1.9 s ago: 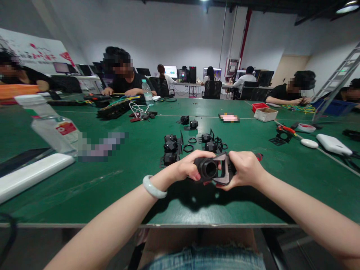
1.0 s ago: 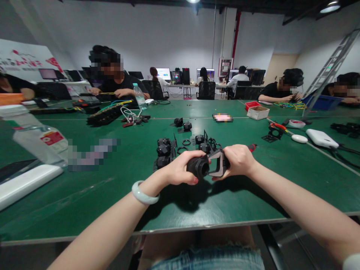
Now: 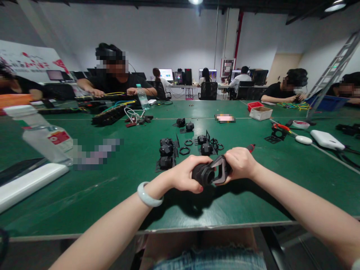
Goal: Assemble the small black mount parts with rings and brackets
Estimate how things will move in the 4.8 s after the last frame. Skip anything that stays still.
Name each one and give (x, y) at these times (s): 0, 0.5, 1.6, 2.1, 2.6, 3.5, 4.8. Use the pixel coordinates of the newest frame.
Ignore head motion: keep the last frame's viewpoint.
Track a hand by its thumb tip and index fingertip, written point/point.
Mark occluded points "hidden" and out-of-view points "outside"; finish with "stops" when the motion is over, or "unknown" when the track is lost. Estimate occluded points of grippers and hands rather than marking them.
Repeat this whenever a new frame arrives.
adjustable wrench with red and black handle: (236, 161) (235, 163) (235, 165) (234, 164) (251, 146) (277, 147) hidden
black round mount with bracket: (204, 175) (205, 177) (203, 175) (204, 175) (194, 158) (197, 161) (204, 171)
left hand: (204, 192)/(215, 171) (205, 197)/(217, 173) (203, 193)/(215, 172) (205, 192)/(215, 172) (196, 169)/(201, 151) (197, 171)/(202, 153) (206, 184)/(207, 165)
right hand: (220, 182)/(229, 166) (220, 186)/(230, 169) (218, 187)/(228, 169) (219, 189)/(227, 168) (231, 157)/(240, 144) (248, 146)/(258, 148) unknown

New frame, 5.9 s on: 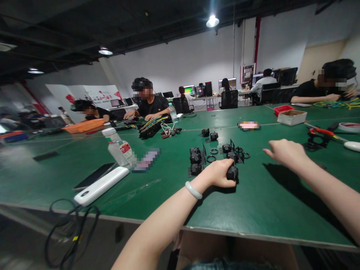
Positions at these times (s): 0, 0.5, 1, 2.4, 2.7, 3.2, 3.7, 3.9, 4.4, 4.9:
black round mount with bracket: (232, 173) (232, 170) (234, 171) (265, 136) (265, 140) (263, 141) (263, 141) (262, 140) (258, 139) (258, 139)
left hand: (235, 184)/(236, 165) (238, 181)/(236, 162) (237, 182)/(236, 157) (234, 166)/(236, 153) (233, 165)/(235, 152) (233, 164)/(235, 151) (232, 164)/(235, 151) stops
right hand: (266, 151)/(275, 152) (233, 182)/(231, 159) (235, 181)/(231, 154) (264, 143)/(271, 131) (263, 143)/(270, 132) (263, 142)/(269, 134) (263, 147)/(268, 133) (264, 146)/(265, 134) (262, 143)/(263, 132) (261, 142)/(264, 133)

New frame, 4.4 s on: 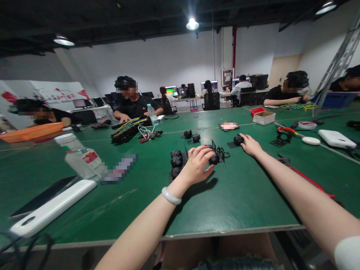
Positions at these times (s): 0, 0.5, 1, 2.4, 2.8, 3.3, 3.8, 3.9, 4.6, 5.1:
black round mount with bracket: (176, 173) (176, 173) (181, 155) (179, 170) hidden hidden hidden hidden (194, 176) (191, 176)
left hand: (212, 166)/(215, 154) (211, 165)/(214, 156) (187, 153)/(183, 153) (180, 181)/(184, 167) (179, 176)/(186, 168) (181, 177)/(187, 168) (184, 177)/(188, 170) (185, 177)/(188, 171) (192, 182)/(197, 175) (193, 185)/(198, 170)
right hand: (241, 144)/(241, 134) (240, 143)/(242, 135) (239, 142)/(241, 134) (195, 183)/(194, 180) (198, 181)/(196, 179) (198, 181)/(197, 182) (198, 182)/(196, 182) (198, 182)/(196, 183) (198, 187)/(198, 181) (198, 185)/(197, 179)

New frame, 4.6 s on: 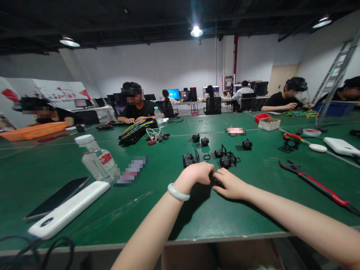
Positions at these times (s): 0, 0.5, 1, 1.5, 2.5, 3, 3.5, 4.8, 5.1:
black plastic ring nut: (217, 181) (216, 179) (214, 177) (213, 176) (214, 175) (214, 174) (214, 174) hidden hidden
left hand: (210, 183)/(213, 177) (211, 187)/(215, 172) (211, 187)/(214, 162) (209, 187)/(213, 166) (211, 187)/(209, 174) (210, 185)/(209, 174) (210, 183)/(207, 177) (219, 185)/(215, 162) (219, 184)/(216, 162)
right hand: (216, 189)/(215, 183) (215, 186)/(213, 180) (213, 184)/(213, 180) (213, 186)/(209, 164) (213, 188)/(208, 166) (214, 188)/(209, 166) (215, 188)/(209, 166) (215, 185)/(209, 167) (220, 195)/(211, 167)

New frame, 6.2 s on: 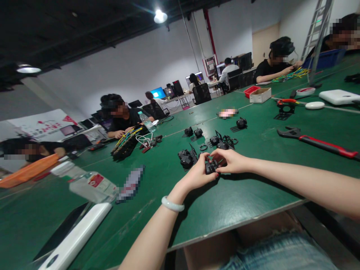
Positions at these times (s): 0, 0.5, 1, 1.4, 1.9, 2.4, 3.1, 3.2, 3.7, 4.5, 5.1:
right hand: (219, 172)/(211, 159) (217, 173)/(211, 163) (217, 172)/(211, 163) (216, 171)/(211, 163) (215, 170)/(210, 162) (214, 168)/(211, 163) (212, 163)/(211, 163) (212, 163)/(212, 164) (209, 157)/(214, 163) (217, 171)/(211, 161) (213, 162)/(212, 162)

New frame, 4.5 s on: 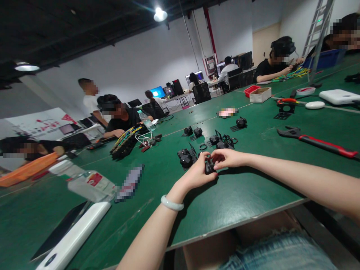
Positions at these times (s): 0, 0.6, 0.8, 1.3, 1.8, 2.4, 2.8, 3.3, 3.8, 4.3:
right hand: (216, 170)/(210, 161) (212, 162)/(211, 161) (211, 159)/(210, 161) (218, 174)/(211, 161) (213, 164)/(211, 161) (212, 158)/(212, 161) (218, 175)/(212, 162) (218, 173)/(212, 161) (215, 168)/(211, 162) (211, 161)/(212, 162)

